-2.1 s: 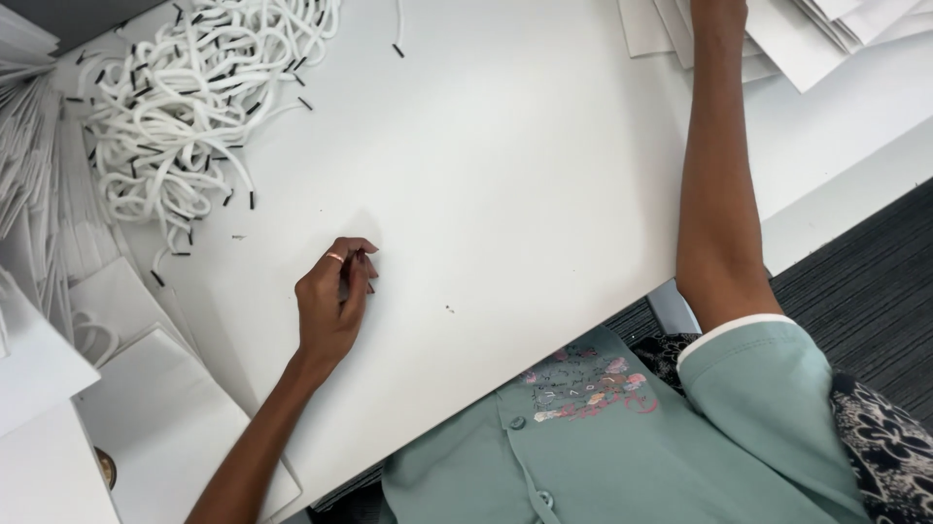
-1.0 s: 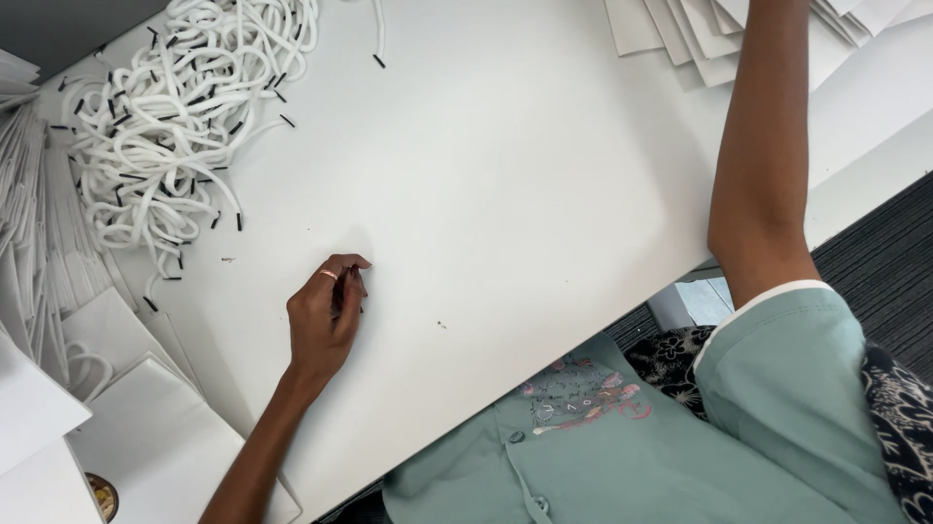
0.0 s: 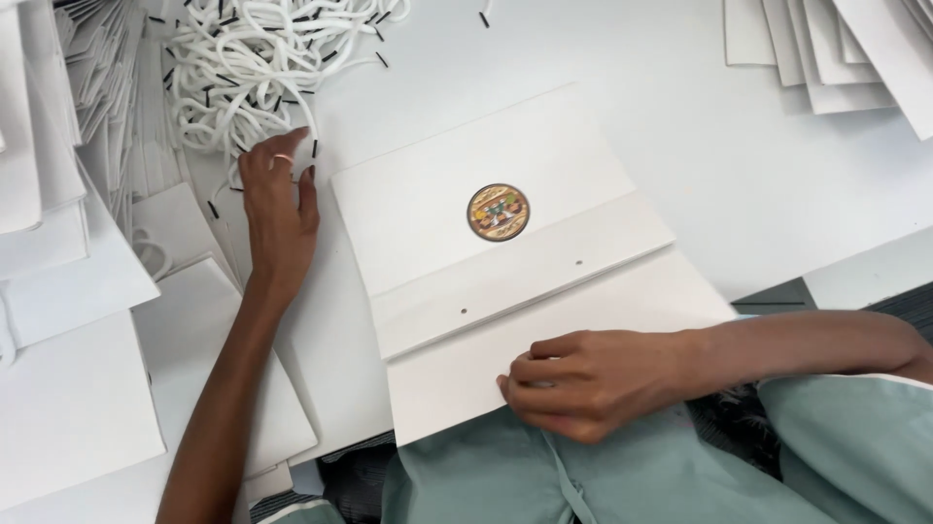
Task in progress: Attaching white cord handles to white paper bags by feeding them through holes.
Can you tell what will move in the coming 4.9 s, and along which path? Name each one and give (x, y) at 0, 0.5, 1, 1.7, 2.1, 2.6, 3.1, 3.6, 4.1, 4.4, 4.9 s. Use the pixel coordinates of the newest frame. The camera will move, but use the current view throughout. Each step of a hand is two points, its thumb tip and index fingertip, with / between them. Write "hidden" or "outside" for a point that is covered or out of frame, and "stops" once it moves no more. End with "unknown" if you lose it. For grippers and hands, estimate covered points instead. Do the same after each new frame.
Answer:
white paper bag with round logo: (518, 262) (502, 260) (509, 206) (453, 237) (437, 230) (487, 247) (490, 251) (490, 251) (490, 251) (485, 250) (487, 261)
white cord with black tips: hidden (293, 106) (271, 111) (310, 143) (306, 148) (328, 159) (356, 170) (376, 249) (474, 230) (503, 249) (505, 257)
left hand: (302, 175)/(299, 137) (310, 164)/(308, 150) (308, 159)/(309, 143) (375, 198)/(387, 171) (395, 199)/(392, 181) (406, 205)/(394, 195) (422, 225)/(413, 201) (351, 184)/(340, 154) (429, 230)/(411, 266) (452, 233)/(432, 184) (456, 236)/(439, 213)
right hand: (540, 397)/(525, 381) (552, 389)/(529, 374) (678, 100)/(674, 96) (460, 136)/(423, 99) (430, 95)/(382, 90) (432, 136)/(396, 133) (440, 254)/(436, 245) (460, 366)/(452, 362) (537, 151)/(534, 142) (543, 187)/(537, 175) (542, 210)/(541, 199)

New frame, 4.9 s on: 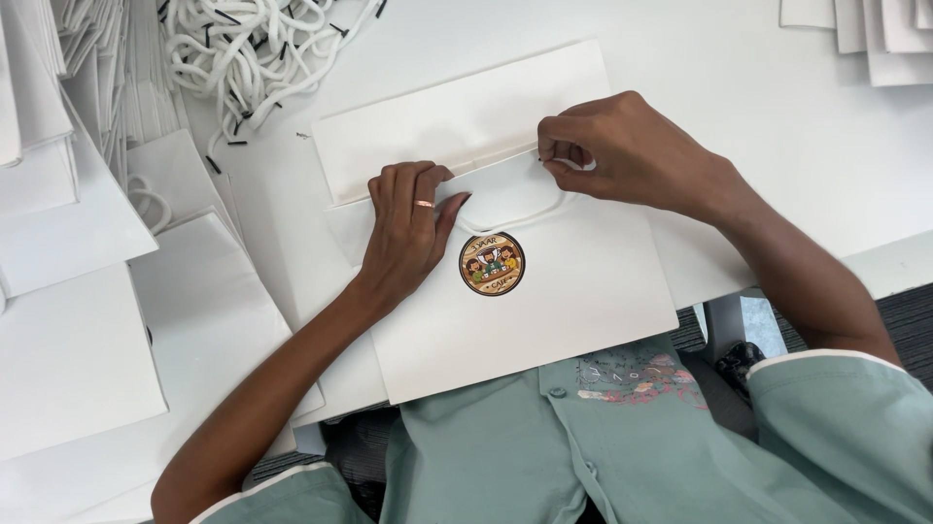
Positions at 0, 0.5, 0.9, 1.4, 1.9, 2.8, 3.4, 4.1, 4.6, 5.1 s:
white cord with black tips: (513, 223) (512, 228) (511, 231) (524, 233) (526, 240) (521, 227) (513, 233) (512, 230) (513, 233) (521, 232)
left hand: (462, 198)/(446, 172) (461, 210)/(452, 195) (459, 221)/(455, 202) (458, 229)/(459, 208) (468, 223)/(462, 206) (465, 204)/(454, 186) (448, 193)/(439, 181) (443, 221)/(450, 198) (452, 224)/(454, 203) (449, 216)/(450, 196)
right hand: (557, 174)/(557, 162) (544, 179)/(557, 135) (548, 190)/(540, 169) (573, 164)/(547, 168) (567, 178)/(547, 166) (572, 151)/(561, 141) (544, 164)/(562, 169) (541, 166)/(545, 125) (549, 173)/(538, 152) (564, 162)/(581, 132)

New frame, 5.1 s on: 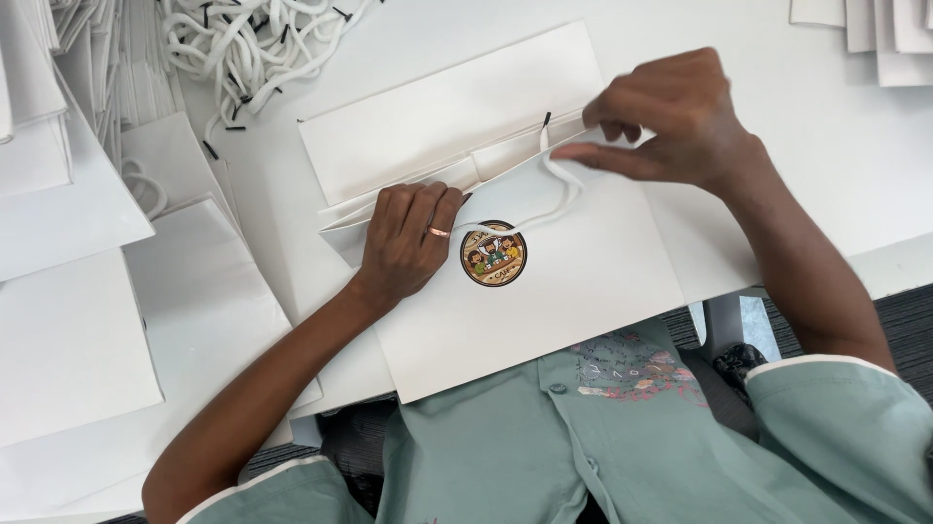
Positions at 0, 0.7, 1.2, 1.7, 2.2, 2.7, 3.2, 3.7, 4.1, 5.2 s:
white cord with black tips: (522, 226) (523, 232) (544, 220) (571, 195) (590, 188) (587, 183) (582, 191) (583, 190) (582, 190) (568, 243)
left hand: (450, 207)/(453, 187) (452, 199)/(449, 185) (429, 169)/(412, 166) (424, 185)/(418, 172) (417, 176)/(436, 169) (427, 205)/(444, 191) (436, 216)/(450, 203) (434, 196)/(436, 198) (427, 179)/(429, 180) (276, 108)/(254, 88)
right hand: (569, 155)/(587, 126) (546, 177)/(572, 169) (601, 147)/(616, 139) (473, 262)/(438, 258) (478, 244)/(465, 236) (471, 212)/(472, 200) (464, 236)/(460, 228) (472, 228)/(464, 214) (469, 231)/(479, 228) (523, 111)/(519, 101)

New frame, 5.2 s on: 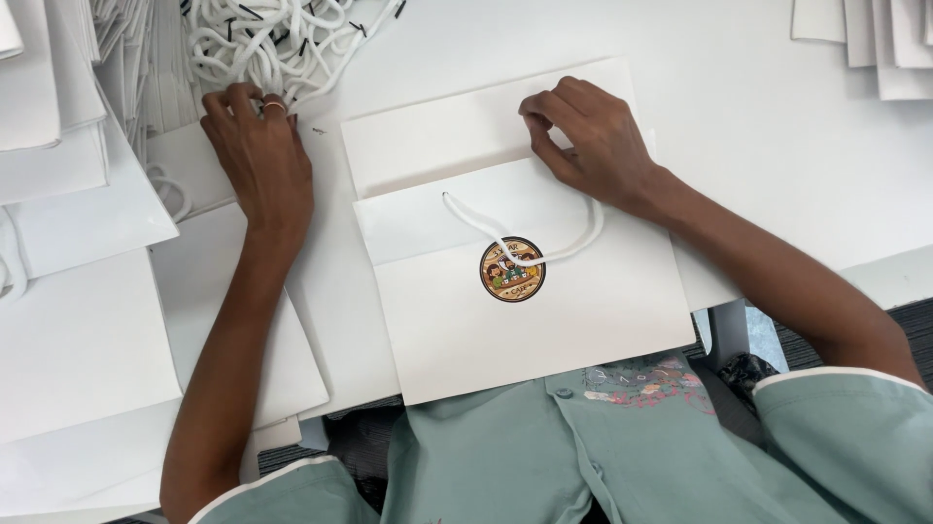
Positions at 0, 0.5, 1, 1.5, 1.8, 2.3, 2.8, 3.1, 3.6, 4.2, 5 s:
white cord with black tips: (270, 80) (403, 136) (485, 118) (522, 87) (542, 69) (529, 79) (544, 76) stops
left hand: (294, 123)/(274, 104) (458, 201)/(454, 179) (414, 168)/(410, 166) (354, 144)/(351, 112) (465, 201)/(453, 140) (495, 241)/(486, 192) (493, 264)/(528, 251) (488, 263)/(532, 246) (503, 272)/(522, 236) (512, 269)/(530, 239) (512, 269)/(528, 240)
right hand: (533, 125)/(529, 115) (503, 196)/(495, 182) (604, 16)/(597, 18) unknown

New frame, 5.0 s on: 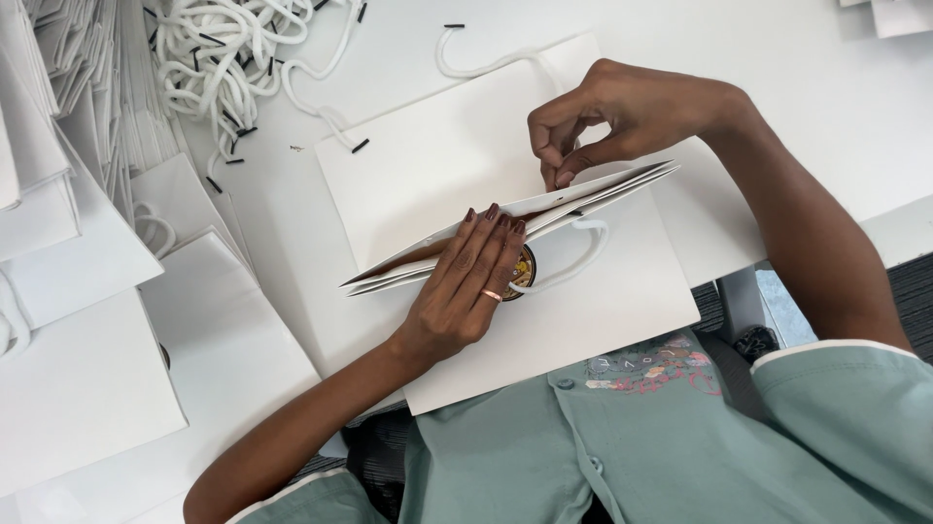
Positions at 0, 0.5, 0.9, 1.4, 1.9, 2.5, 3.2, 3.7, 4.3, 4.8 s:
white cord with black tips: (522, 55) (519, 59) (521, 65) (526, 68) (526, 70) (526, 80) hidden hidden (459, 200) (479, 192)
left hand: (510, 261)/(522, 232) (506, 260)/(519, 231) (505, 260)/(518, 232) (507, 260)/(517, 228) (503, 256)/(516, 224) (504, 253)/(517, 224) (496, 255)/(508, 216) (495, 256)/(508, 218) (489, 252)/(504, 215) (496, 263)/(505, 223)
right hand: (562, 181)/(558, 167) (566, 180)/(547, 176) (594, 197)/(561, 200) (569, 197)/(557, 195) (588, 193)/(577, 188) (565, 170)/(547, 169) unknown

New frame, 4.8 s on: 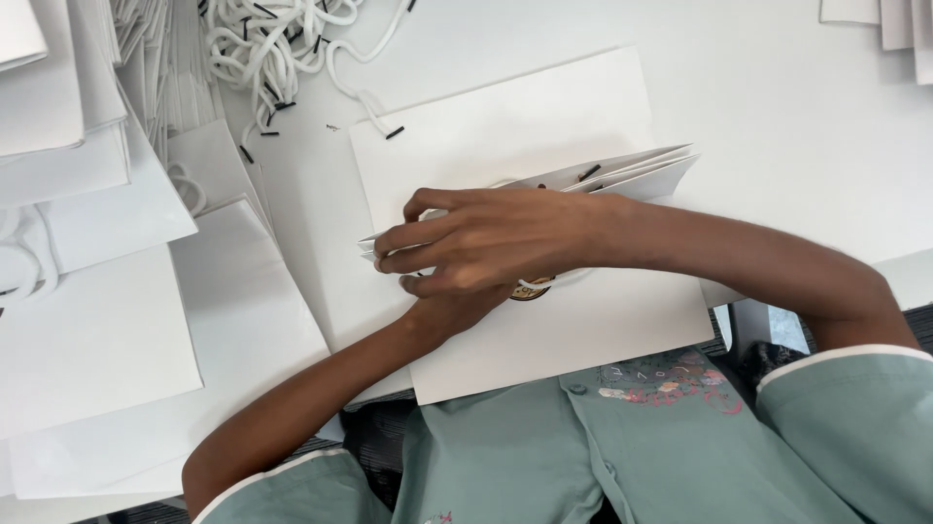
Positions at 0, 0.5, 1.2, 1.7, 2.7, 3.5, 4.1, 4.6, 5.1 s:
white cord with black tips: (503, 182) (483, 186) (483, 194) (499, 191) (522, 162) (505, 178) (499, 185) (465, 231) (465, 248)
left hand: (510, 254)/(524, 215) (507, 268)/(518, 238) (537, 253)/(549, 228) (532, 255)/(552, 232) (529, 262)/(547, 244) (531, 260)/(552, 241) (534, 259)/(555, 237) (535, 250)/(548, 228) (533, 256)/(546, 234)
right hand: (455, 278)/(430, 272) (438, 268)/(423, 259) (485, 202)/(455, 206) (487, 229)/(464, 228) (478, 234)/(436, 223) (461, 238)/(449, 219) (464, 221)/(463, 217) (456, 217)/(461, 205) (450, 232)/(451, 237)

